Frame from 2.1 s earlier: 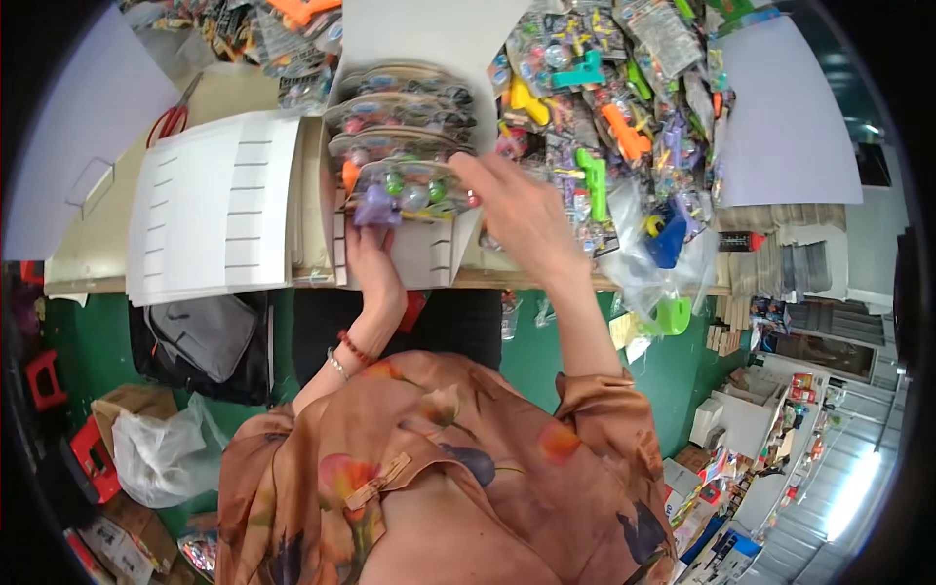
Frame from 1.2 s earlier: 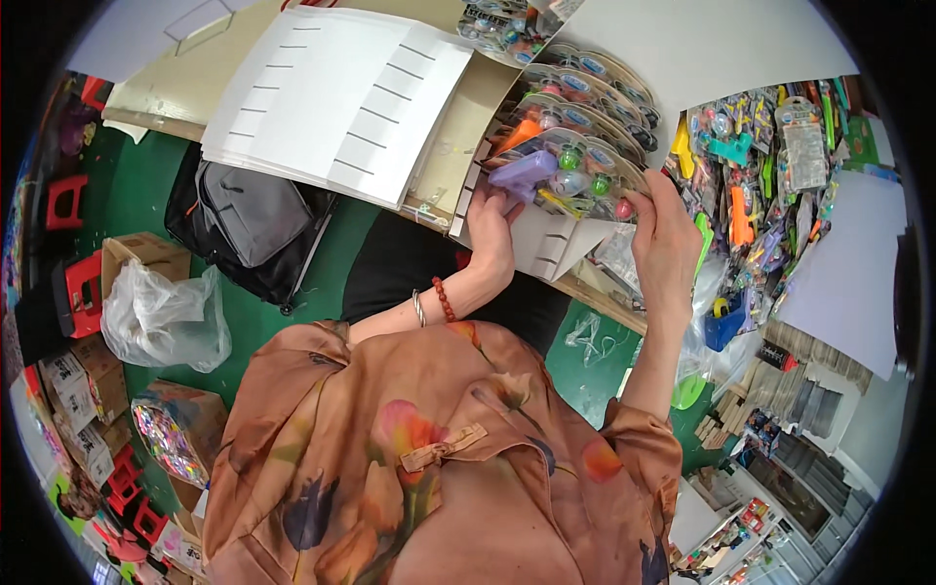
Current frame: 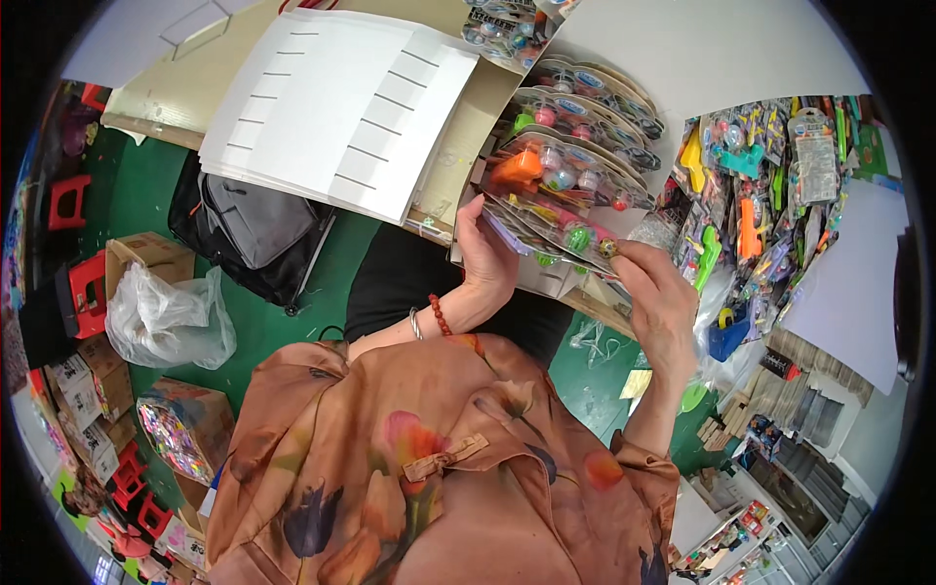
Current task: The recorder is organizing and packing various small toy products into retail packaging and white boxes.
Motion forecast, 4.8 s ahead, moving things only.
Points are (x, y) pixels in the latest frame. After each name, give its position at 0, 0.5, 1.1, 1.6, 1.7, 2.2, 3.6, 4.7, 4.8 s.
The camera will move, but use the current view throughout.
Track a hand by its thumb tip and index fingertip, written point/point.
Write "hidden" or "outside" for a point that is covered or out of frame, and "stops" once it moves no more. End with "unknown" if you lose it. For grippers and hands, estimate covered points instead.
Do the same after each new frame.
purple toy gun blister pack: (544, 243) (558, 203) (545, 187) (563, 189) stops
green toy gun blister pack: (699, 259) (699, 259) (699, 259) (699, 259) (700, 262) (716, 269) (716, 307) (653, 293) (649, 295)
yellow toy gun blister pack: (690, 161) (690, 161) (690, 161) (690, 161) (690, 161) (692, 174) (658, 303) (651, 321) (647, 327)
teal toy gun blister pack: (739, 161) (739, 161) (739, 161) (739, 161) (739, 161) (739, 161) (696, 246) (688, 229) (598, 301)
left hand: (475, 196)/(508, 179) (477, 191)/(503, 176) (451, 238)/(472, 218) (374, 168)/(371, 140) (364, 176)/(370, 157) (671, 220)/(655, 197) (624, 253)/(625, 242) (619, 263)/(627, 241) (611, 278)/(620, 237)
right hand: (631, 279)/(618, 261) (640, 238)/(628, 206) (611, 208)/(604, 166) (672, 281)/(701, 267) (662, 294)/(711, 278) (688, 310)/(702, 302) (718, 360)/(723, 346) (627, 348)/(646, 329) (626, 346)/(656, 328)

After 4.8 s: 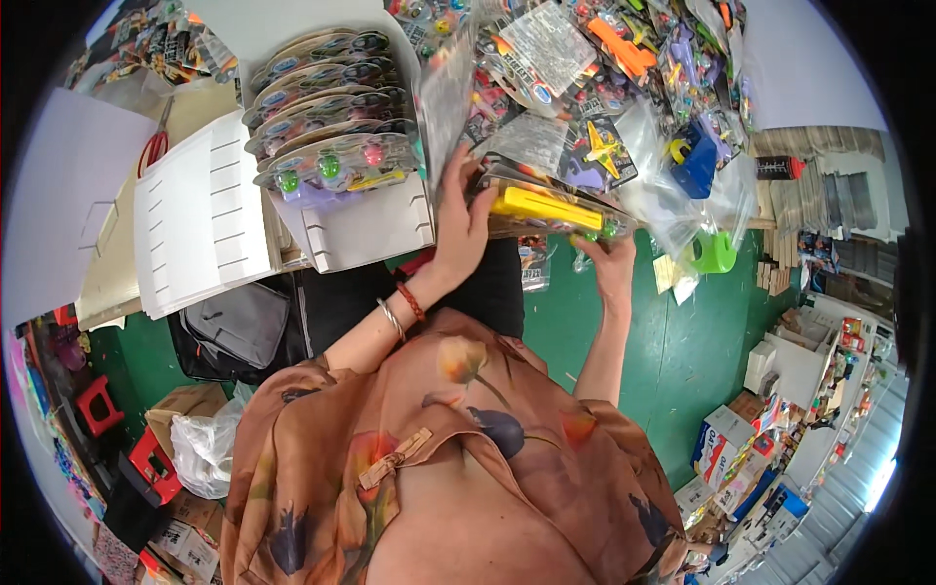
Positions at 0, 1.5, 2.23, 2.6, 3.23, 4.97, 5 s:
green toy gun blister pack: (553, 178) (360, 151) (366, 127) (379, 156) (375, 162) (376, 223) (376, 223)
yellow toy gun blister pack: (553, 211) (358, 198) (366, 184) (378, 191) (370, 197) (375, 259) (374, 261)
left hand: (488, 190)/(466, 148) (366, 231)/(331, 199) (380, 213)/(361, 187) (348, 221)/(352, 205) (324, 222)/(344, 188) (324, 266)/(314, 233) (326, 265)/(315, 234)
right hand: (575, 242)/(595, 205) (459, 149)/(416, 135) (425, 150)/(377, 134) (462, 157)/(420, 144) (408, 176)/(368, 153) (409, 249)/(371, 245) (409, 252)/(371, 248)

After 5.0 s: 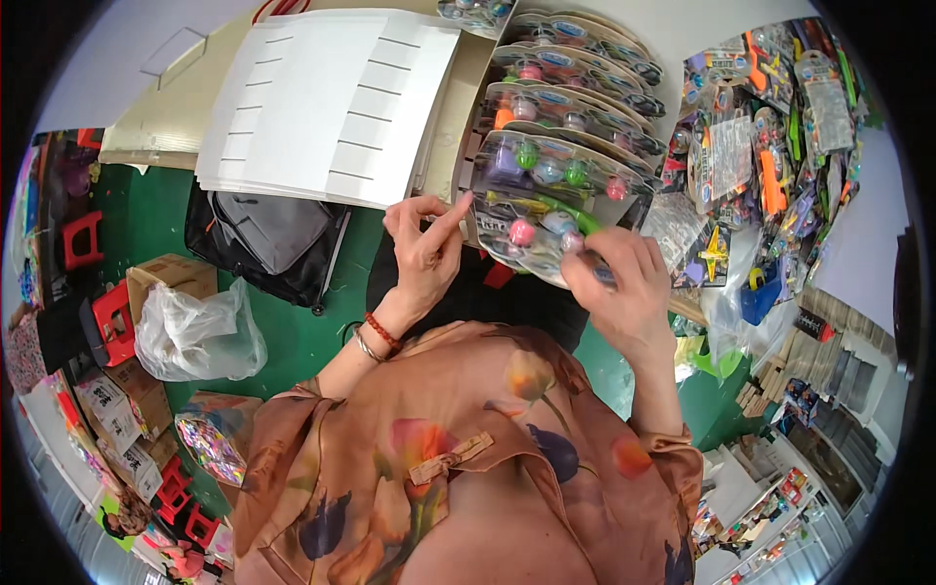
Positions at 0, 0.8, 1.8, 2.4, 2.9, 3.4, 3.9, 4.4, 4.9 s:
green toy gun blister pack: (546, 225) (549, 211) (545, 196) (559, 217) (549, 192) (546, 171) (544, 180) stops
yellow toy gun blister pack: (534, 263) (545, 254) (548, 277) (557, 276) (539, 226) (550, 199) (558, 207) stops
teal toy gun blister pack: hidden hidden hidden hidden hidden hidden (632, 238) (675, 276) (664, 272)
purple toy gun blister pack: (671, 227) (671, 227) (671, 227) (671, 227) (671, 227) (671, 227) (671, 227) (686, 281) (683, 282)
left hand: (450, 227)/(468, 195) (461, 216)/(464, 198) (460, 221)/(465, 202) (462, 216)/(467, 199) (456, 214)/(462, 195) (453, 221)/(440, 179) (592, 309)/(574, 265) (601, 309)/(631, 255) (600, 307)/(651, 262)
right hand: (578, 277)/(563, 261) (589, 272)/(580, 231) (598, 240)/(583, 198) (630, 245)/(620, 225) (605, 224)/(591, 201) (606, 233)/(585, 182) (692, 245)/(717, 224) (706, 274)/(725, 251) (699, 289)/(705, 261)

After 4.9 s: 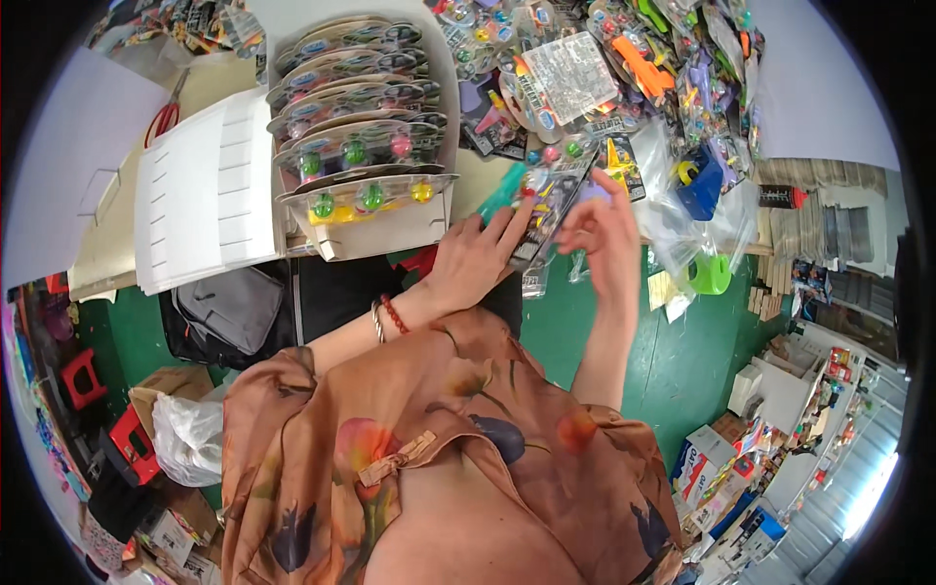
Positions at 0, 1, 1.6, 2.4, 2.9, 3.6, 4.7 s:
yellow toy gun blister pack: (367, 197) (367, 197) (367, 197) (367, 197) (367, 197) (367, 197) (385, 207)
teal toy gun blister pack: (535, 202) (447, 211) (432, 191) (408, 185) (384, 214) (369, 212) (369, 212)
purple toy gun blister pack: (573, 205) (445, 237) (428, 220) (410, 213) (389, 234) (379, 236) (379, 236)
white cardboard display box: (360, 124) (360, 124) (360, 124) (360, 124) (360, 124) (360, 124) (363, 145)
left hand: (507, 268)/(529, 200) (419, 262)/(384, 232) (416, 237)/(389, 210) (411, 251)/(406, 222) (338, 247)/(336, 230) (283, 255)/(270, 212) (320, 213)/(321, 190)
right hand: (594, 204)/(596, 174) (575, 196)/(550, 174) (542, 181)/(505, 161) (474, 204)/(443, 161) (441, 227)/(407, 199) (415, 247)/(406, 210) (455, 211)/(451, 198)

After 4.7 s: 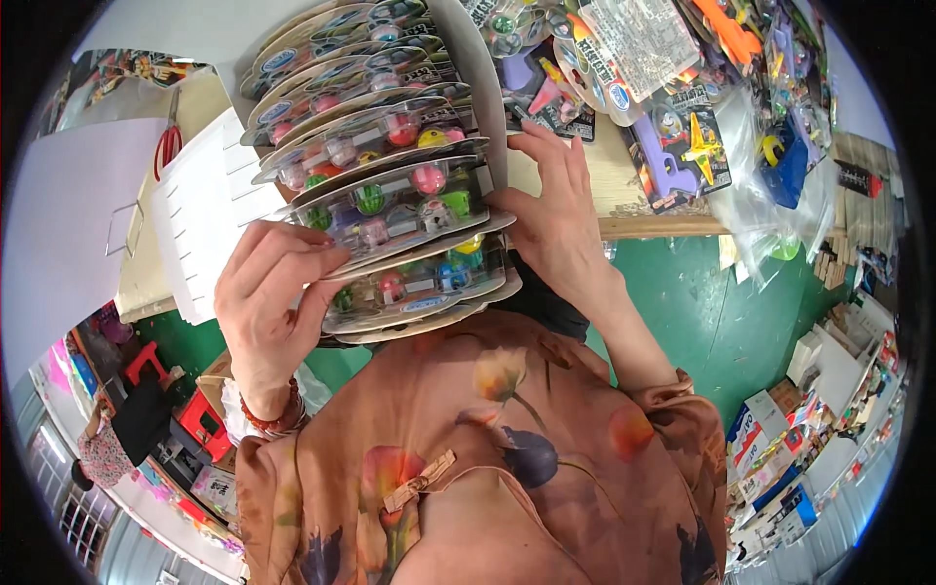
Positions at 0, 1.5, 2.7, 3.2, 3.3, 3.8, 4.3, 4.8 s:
green toy gun blister pack: (402, 224) (381, 201) hidden hidden hidden hidden hidden hidden
yellow toy gun blister pack: (421, 252) (411, 224) stops
white cardboard display box: (383, 161) (371, 121) (368, 134) stops
blue tape dispenser: (784, 164) (784, 164) (784, 164) (784, 164) (784, 164) (800, 165) (822, 186) (839, 219)
stack of clear plastic bags: (760, 212) (760, 212) (763, 203) (752, 186) (752, 186) (741, 182) (753, 198) (725, 181)
left hand: (343, 274)/(336, 254) (269, 220)/(247, 153) (661, 255)/(689, 232) (618, 134)/(642, 97) (676, 189)/(704, 152) (722, 168)/(714, 115) (730, 172)/(728, 134) (722, 146)/(695, 124)
right hand: (511, 220)/(504, 208) (557, 137)/(500, 28) (703, 128)/(726, 122) (761, 278)/(763, 291) (781, 275)/(785, 285) (765, 163)/(802, 168) (780, 180)/(810, 156) (788, 220)/(780, 225)

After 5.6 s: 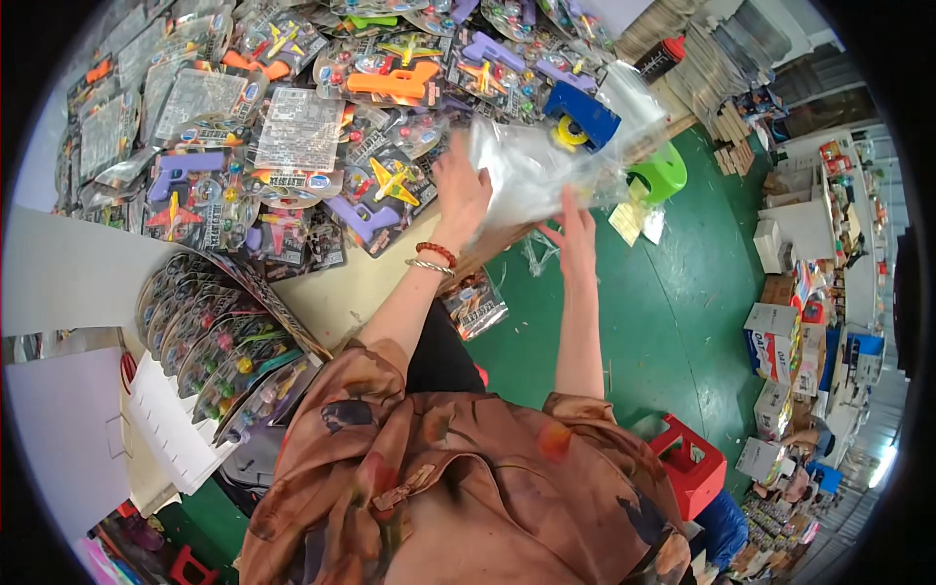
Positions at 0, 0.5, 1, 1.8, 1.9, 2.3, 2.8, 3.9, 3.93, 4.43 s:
stack of clear plastic bags: (529, 175) (524, 176) (545, 199) (510, 201) (511, 198) (536, 200) stops
single clear plastic bag: hidden hidden hidden hidden hidden (495, 207) (477, 203) (459, 354) (456, 354) (279, 434)
left hand: (484, 178)/(461, 139) (505, 186)/(474, 174) (507, 218)/(471, 202) (444, 156)/(416, 137) (444, 148)/(414, 134) (442, 150)/(418, 125) (423, 142)/(421, 141) (404, 442)/(388, 442) (389, 437)/(374, 437) (234, 472)/(220, 458)
right hand: (563, 194)/(560, 189) (544, 198)/(566, 176) (568, 221)/(587, 203) (517, 151)/(516, 141) (518, 138)/(519, 122) (487, 175)/(494, 142) (502, 156)/(509, 126) (530, 160)/(524, 131) (548, 164)/(536, 132) (273, 381)/(255, 345)

